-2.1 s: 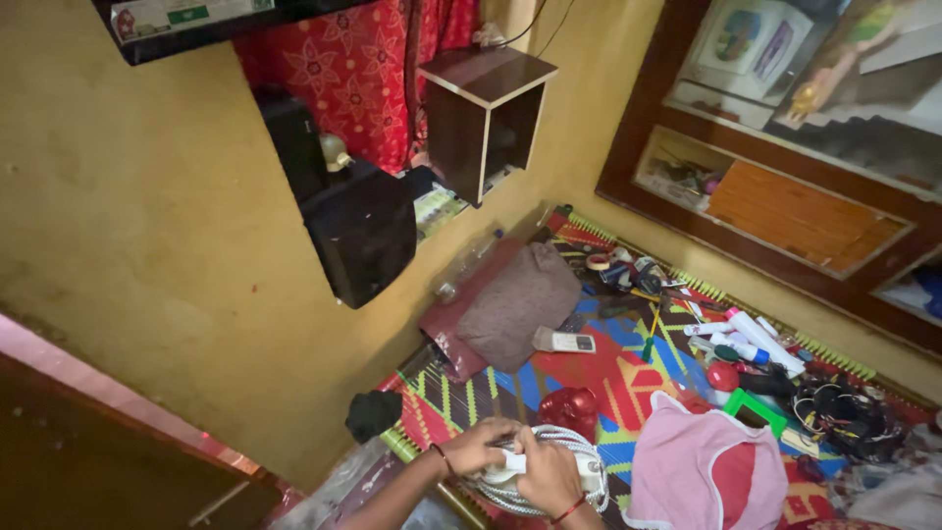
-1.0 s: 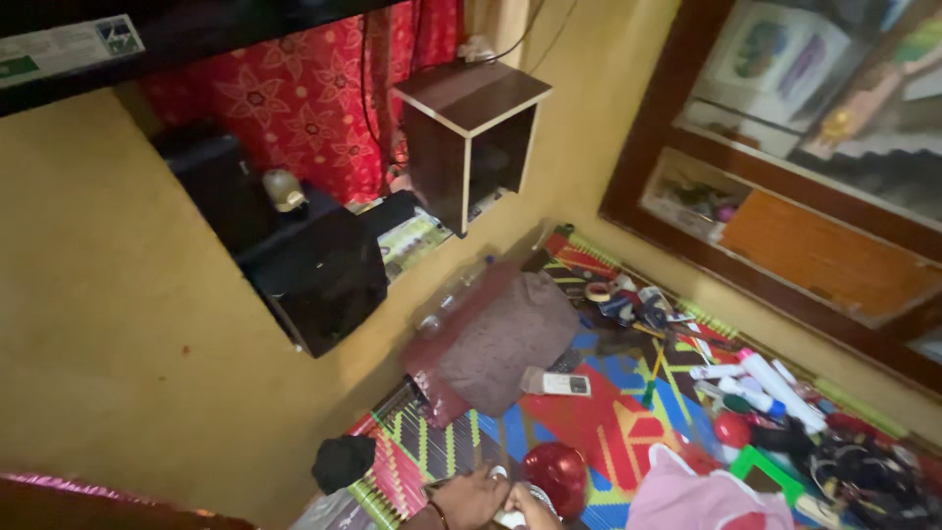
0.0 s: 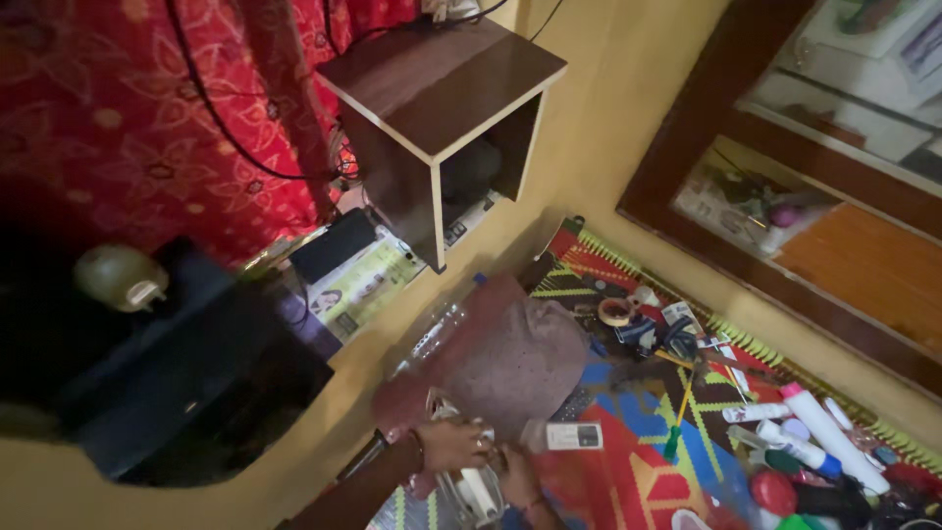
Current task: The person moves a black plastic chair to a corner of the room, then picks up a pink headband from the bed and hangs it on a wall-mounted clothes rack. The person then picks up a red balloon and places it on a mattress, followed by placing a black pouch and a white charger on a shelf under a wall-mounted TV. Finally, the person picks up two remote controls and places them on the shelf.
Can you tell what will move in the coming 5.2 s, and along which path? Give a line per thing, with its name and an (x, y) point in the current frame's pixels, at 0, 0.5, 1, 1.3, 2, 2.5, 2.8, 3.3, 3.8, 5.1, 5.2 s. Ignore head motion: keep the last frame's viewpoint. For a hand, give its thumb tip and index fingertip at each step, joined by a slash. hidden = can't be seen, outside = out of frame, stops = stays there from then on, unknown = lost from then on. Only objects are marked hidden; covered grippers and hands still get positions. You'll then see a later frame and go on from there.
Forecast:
white clothes iron with wrapped cord: (471, 474) (447, 424) (434, 412) (435, 416) (437, 407) (436, 415) (440, 417) (438, 421) (433, 421) (479, 496) (465, 468)
left hand: (462, 467)/(483, 461) (435, 437)/(443, 420) (471, 439)/(463, 440) (477, 428)/(465, 433) (470, 443)/(465, 444) (445, 428)/(430, 425) (451, 441)/(441, 433) (468, 466)/(451, 452) (441, 466)/(444, 460) (463, 464)/(474, 452) (445, 438)/(463, 427)
right hand: (488, 449)/(486, 445) (463, 422)/(457, 429) (467, 420)/(470, 420) (469, 424)/(467, 418) (478, 439)/(472, 422) (477, 438)/(485, 436) (487, 422)/(496, 415) (458, 402)/(466, 387) (442, 443)/(460, 419) (493, 462)/(489, 450) (480, 432)/(479, 420)

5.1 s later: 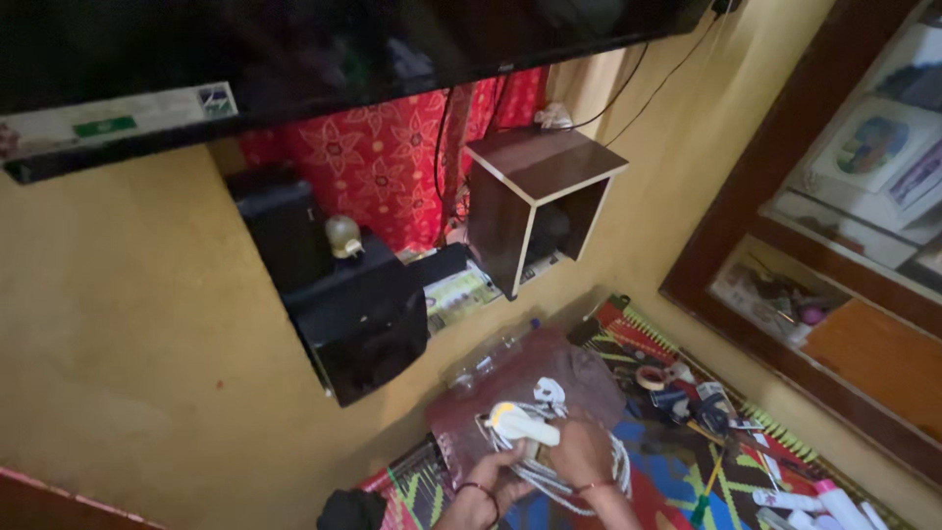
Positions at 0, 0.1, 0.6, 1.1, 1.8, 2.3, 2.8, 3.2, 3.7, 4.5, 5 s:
white clothes iron with wrapped cord: (542, 442) (533, 419) (469, 314) (437, 278) (437, 265) (447, 280) (447, 273) stops
white remote in plastic sleeve: (604, 470) (604, 470) (604, 470) (604, 470) (604, 470) (604, 470) (604, 470) (604, 470) (604, 470) (549, 455) (523, 468)
left hand: (519, 448)/(527, 444) (508, 422)/(521, 420) (446, 334)/(457, 339) (416, 303)/(438, 307) (399, 298)/(414, 294) (405, 308)/(419, 300) (495, 411)/(498, 397) (546, 472)/(549, 438) (533, 490)/(550, 463) (548, 473)/(543, 475) (519, 489)/(507, 488)
right hand: (547, 439)/(544, 432) (539, 416)/(538, 409) (476, 325)/(476, 321) (428, 299)/(432, 293) (422, 286)/(417, 274) (487, 348)/(483, 342) (552, 472)/(558, 441) (590, 519)/(600, 501) (571, 486)/(574, 481) (570, 482)/(569, 486) (577, 474)/(578, 477)

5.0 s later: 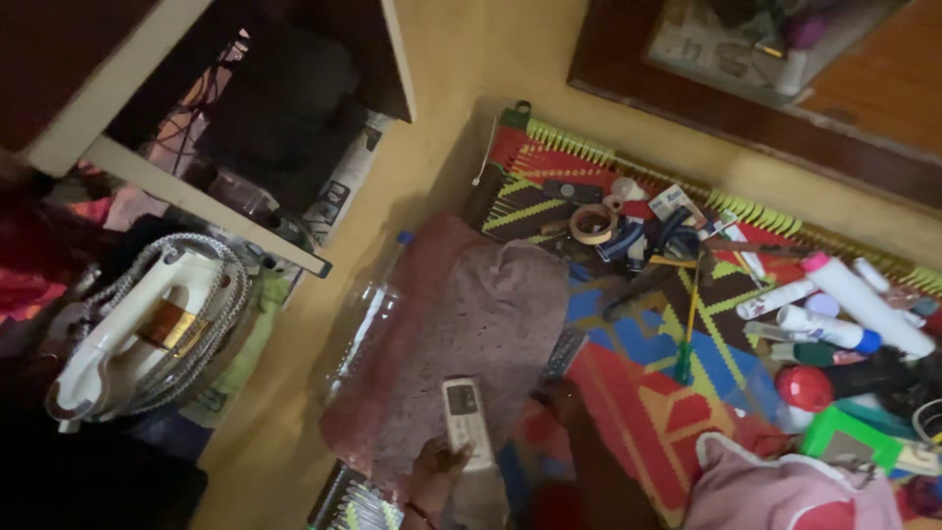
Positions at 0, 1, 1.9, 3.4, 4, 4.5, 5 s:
white remote in plastic sleeve: (467, 423) (439, 479) (396, 518) (47, 141) outside outside outside
black remote in plastic wrap: (561, 361) (647, 455) outside outside outside stops
left hand: (470, 448)/(459, 443) (449, 511)/(448, 476) outside (79, 222)/(84, 187) outside outside (203, 6)/outside
right hand: (534, 382)/(536, 383) (638, 461)/(634, 440) outside outside outside outside outside

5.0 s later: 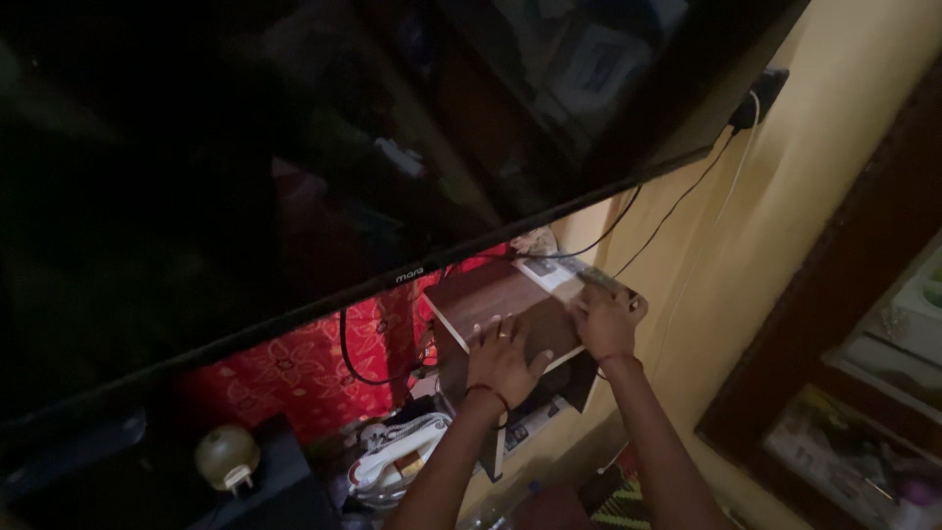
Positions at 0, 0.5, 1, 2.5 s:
white remote in plastic sleeve: (559, 283) (569, 322) (586, 394) (548, 437)
left hand: (549, 356)/(524, 322) (557, 367)/(511, 311) (591, 389)/(581, 375) (539, 380)/(542, 342)
right hand: (574, 306)/(583, 300) (611, 290)/(610, 273) (617, 338)/(624, 302) (600, 423)/(564, 392)

